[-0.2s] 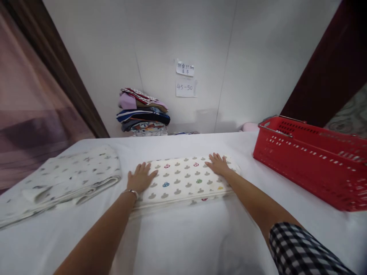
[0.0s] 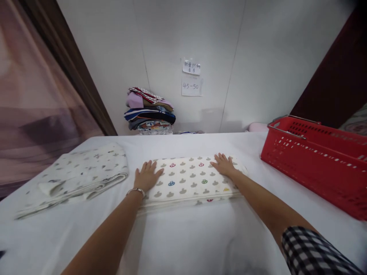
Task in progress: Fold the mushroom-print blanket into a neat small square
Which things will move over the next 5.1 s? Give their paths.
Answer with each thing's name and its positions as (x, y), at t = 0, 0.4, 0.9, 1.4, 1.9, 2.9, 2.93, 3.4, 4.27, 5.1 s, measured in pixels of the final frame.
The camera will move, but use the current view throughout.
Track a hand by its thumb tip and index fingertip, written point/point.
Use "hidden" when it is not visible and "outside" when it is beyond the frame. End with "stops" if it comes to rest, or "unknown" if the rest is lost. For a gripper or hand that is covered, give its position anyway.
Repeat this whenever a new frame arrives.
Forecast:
white mushroom-print blanket: (189, 180) (194, 179) (194, 180) (196, 180) (195, 181) (194, 180) (194, 180) (194, 181) (194, 182) (199, 182)
left hand: (162, 170)/(156, 163) (162, 170)/(156, 163) (162, 170)/(157, 163) (161, 181)/(158, 172) (174, 199)/(176, 197) (178, 201)/(179, 201) (178, 201)/(179, 201) (177, 200)/(178, 201) (182, 202)/(183, 203) (179, 204)/(180, 204)
right hand: (212, 163)/(215, 156) (183, 168)/(185, 158) (219, 168)/(221, 161) (235, 175)/(234, 167) (212, 190)/(207, 189) (203, 198)/(199, 198) (203, 197)/(199, 198) (202, 199)/(198, 196) (202, 198)/(200, 199) (199, 200)/(197, 201)

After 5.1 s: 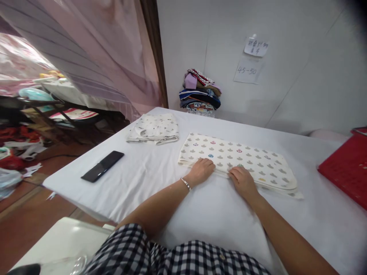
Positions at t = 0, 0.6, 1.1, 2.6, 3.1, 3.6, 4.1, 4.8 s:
white mushroom-print blanket: (235, 160) (234, 160) (234, 159) (225, 157) (228, 159) stops
left hand: (213, 169)/(213, 170) (180, 164)/(182, 158) (180, 158)/(182, 157) (198, 158)/(198, 152) (203, 146)/(200, 139) (207, 141)/(203, 135) (206, 140)/(201, 134) (202, 147)/(198, 140)
right hand: (231, 173)/(228, 174) (228, 176)/(225, 172) (229, 174)/(226, 172) (266, 176)/(266, 170) (261, 158)/(264, 153) (251, 151)/(254, 146) (246, 151)/(249, 146) (234, 153)/(236, 146)

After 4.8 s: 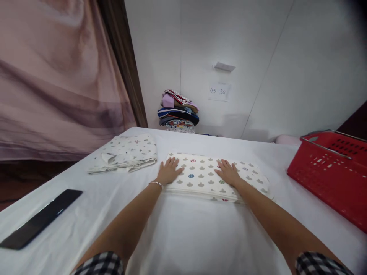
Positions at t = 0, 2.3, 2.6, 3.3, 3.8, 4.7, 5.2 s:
white mushroom-print blanket: (212, 176) (215, 184) stops
left hand: (183, 168)/(179, 160) (173, 193)/(160, 180) (173, 193)/(162, 178) (207, 202)/(206, 203) (207, 202)/(206, 205) (206, 206)/(204, 208) (206, 207)/(203, 209)
right hand: (216, 169)/(217, 161) (276, 193)/(279, 191) (275, 189)/(274, 184) (229, 202)/(224, 203) (229, 202)/(227, 206) (227, 206)/(225, 206) (215, 184)/(210, 182)

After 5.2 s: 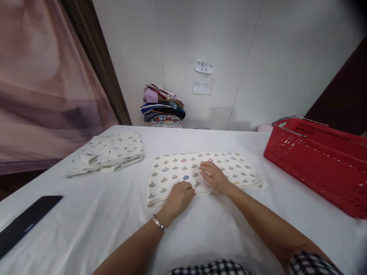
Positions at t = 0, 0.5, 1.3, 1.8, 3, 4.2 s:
left hand: (195, 193)/(192, 196) (195, 194)/(193, 198) (171, 177)/(165, 169) (169, 178)/(166, 169) (172, 175)/(166, 167) (185, 188)/(186, 186)
right hand: (201, 172)/(197, 170) (178, 168)/(179, 160) (199, 163)/(202, 155) (218, 162)/(218, 156) (260, 173)/(263, 177) (251, 182)/(246, 183)

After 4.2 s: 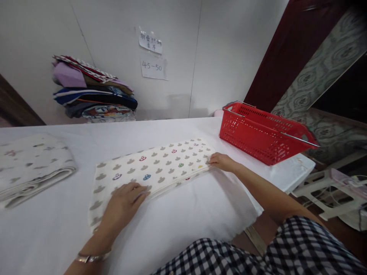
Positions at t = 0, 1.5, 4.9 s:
white mushroom-print blanket: (164, 168) (163, 168) (169, 162)
left hand: (146, 192)/(148, 189) (146, 194)/(148, 193) (108, 180)/(94, 173)
right hand: (212, 164)/(208, 166) (214, 152)/(219, 158) (211, 154)/(214, 154)

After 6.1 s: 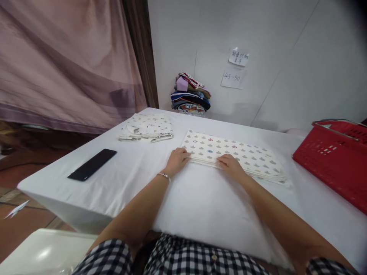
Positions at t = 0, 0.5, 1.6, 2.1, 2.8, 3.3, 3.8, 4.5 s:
left hand: (189, 158)/(192, 156) (191, 156)/(192, 158) (189, 157)/(190, 157) (191, 154)/(190, 154) (202, 160)/(200, 151) stops
right hand: (219, 162)/(216, 162) (217, 161)/(214, 164) (215, 163)/(213, 164) (214, 164)/(212, 164) (227, 154)/(224, 150) (223, 146)/(225, 141) (211, 143)/(213, 139) (202, 142)/(203, 138)

